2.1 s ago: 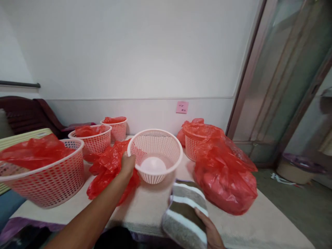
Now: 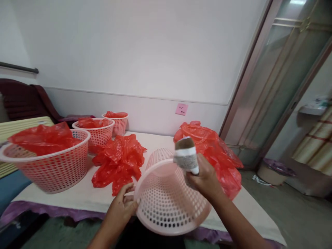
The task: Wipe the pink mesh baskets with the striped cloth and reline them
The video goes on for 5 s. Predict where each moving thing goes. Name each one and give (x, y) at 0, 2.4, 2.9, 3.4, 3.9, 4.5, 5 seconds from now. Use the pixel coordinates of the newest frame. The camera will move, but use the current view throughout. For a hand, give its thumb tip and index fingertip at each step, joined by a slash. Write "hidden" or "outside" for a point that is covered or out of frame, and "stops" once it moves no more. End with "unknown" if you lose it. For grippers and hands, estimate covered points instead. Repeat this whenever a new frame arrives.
brown, grey and white striped cloth: (186, 156) (163, 220) (173, 219) (155, 210) (147, 197) (162, 207) (148, 194)
empty pink mesh basket: (169, 192) (153, 173) (157, 178) (161, 184) (178, 204) (175, 214) (175, 207)
left hand: (140, 196)/(136, 185) (148, 212)/(145, 206) unknown
right hand: (189, 168)/(187, 163) (156, 218)/(157, 215) (167, 215)/(167, 208) (155, 229)/(150, 209) (149, 213)/(142, 193) (168, 191)/(166, 186) (149, 212)/(139, 196)

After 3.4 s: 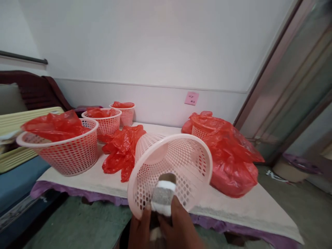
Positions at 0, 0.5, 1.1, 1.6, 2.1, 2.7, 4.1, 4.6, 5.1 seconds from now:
brown, grey and white striped cloth: (163, 199) (155, 186) (169, 196) (155, 183) (162, 185) (170, 203) (166, 179) (164, 193) (173, 209)
empty pink mesh basket: (169, 174) (187, 195) (184, 205) (184, 198) (182, 202) (183, 196) (186, 198) stops
left hand: (148, 202)/(146, 195) (153, 212)/(152, 203) (149, 202)/(149, 192) (147, 194)/(146, 185) (146, 193)/(147, 186) (145, 183)/(146, 181) (149, 194)/(150, 184) (147, 186)/(147, 175) (149, 176)/(150, 167)
right hand: (162, 217)/(158, 198) (156, 202)/(149, 182) (176, 181)/(173, 177) (156, 201)/(147, 185) (171, 196)/(164, 191) (177, 221)/(178, 223) (174, 187)/(169, 178) (170, 211)/(166, 212) (176, 230)/(176, 235)

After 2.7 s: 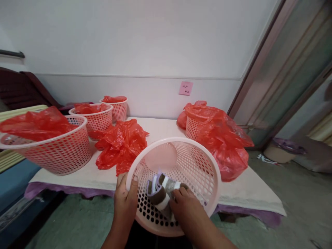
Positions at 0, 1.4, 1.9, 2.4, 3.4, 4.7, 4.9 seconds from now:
brown, grey and white striped cloth: (163, 193) (160, 170) (158, 184) (167, 198) (154, 197) (174, 201) (163, 210)
empty pink mesh basket: (174, 185) (176, 187) (176, 188) (176, 188) (179, 189) (184, 191) (185, 189)
left hand: (135, 176)/(137, 174) (139, 187)/(141, 177) (137, 179)/(138, 168) (138, 169)/(140, 160) (135, 178)/(137, 169) (144, 173)/(145, 163) (144, 170)/(144, 161)
right hand: (170, 209)/(171, 210) (168, 177)/(163, 169) (164, 200)/(160, 201) (169, 217)/(170, 221) (158, 221)/(154, 219) (176, 220)/(172, 222) (167, 230)/(166, 229)

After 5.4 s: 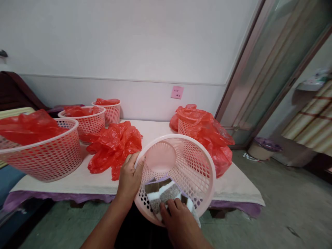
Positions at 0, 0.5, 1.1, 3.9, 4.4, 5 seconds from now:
brown, grey and white striped cloth: (166, 197) (146, 181) (162, 172) (163, 166) (157, 170) (162, 162)
empty pink mesh basket: (173, 178) (172, 179) (172, 182) (175, 195) (176, 196) (175, 192)
left hand: (143, 157)/(145, 152) (138, 175)/(139, 166) (140, 172)/(141, 164) (139, 187)/(139, 176) (140, 189)/(140, 177) (139, 185)/(139, 174)
right hand: (165, 215)/(160, 205) (143, 206)/(139, 193) (168, 181)/(164, 176) (161, 161)/(162, 157) (152, 178)/(151, 167) (162, 164)/(163, 154)

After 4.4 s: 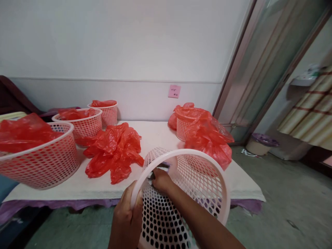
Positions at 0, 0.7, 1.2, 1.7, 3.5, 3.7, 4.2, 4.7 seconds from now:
brown, grey and white striped cloth: (157, 172) (162, 163) hidden hidden hidden (156, 171) (161, 164) (162, 170)
right hand: (152, 179)/(150, 169) (161, 165)/(162, 154) unknown

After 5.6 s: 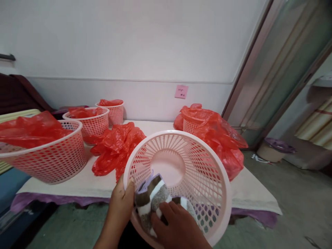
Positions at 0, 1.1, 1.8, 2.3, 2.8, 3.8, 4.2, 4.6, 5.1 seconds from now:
brown, grey and white striped cloth: (157, 202) (160, 196) (158, 198) (155, 197) (157, 183) (162, 179) (170, 176) (166, 208) (162, 209)
empty pink mesh basket: (177, 185) (183, 181) (184, 183) (181, 182) (185, 178) (189, 198) (187, 200) (180, 193) (177, 193)
right hand: (156, 221)/(155, 218) (165, 229)/(155, 207) (166, 233)/(153, 208) (163, 233)/(150, 206) (161, 215)/(153, 189) (166, 180)/(160, 171) (172, 185)/(168, 183) (174, 231)/(172, 231) (165, 240)/(160, 224)

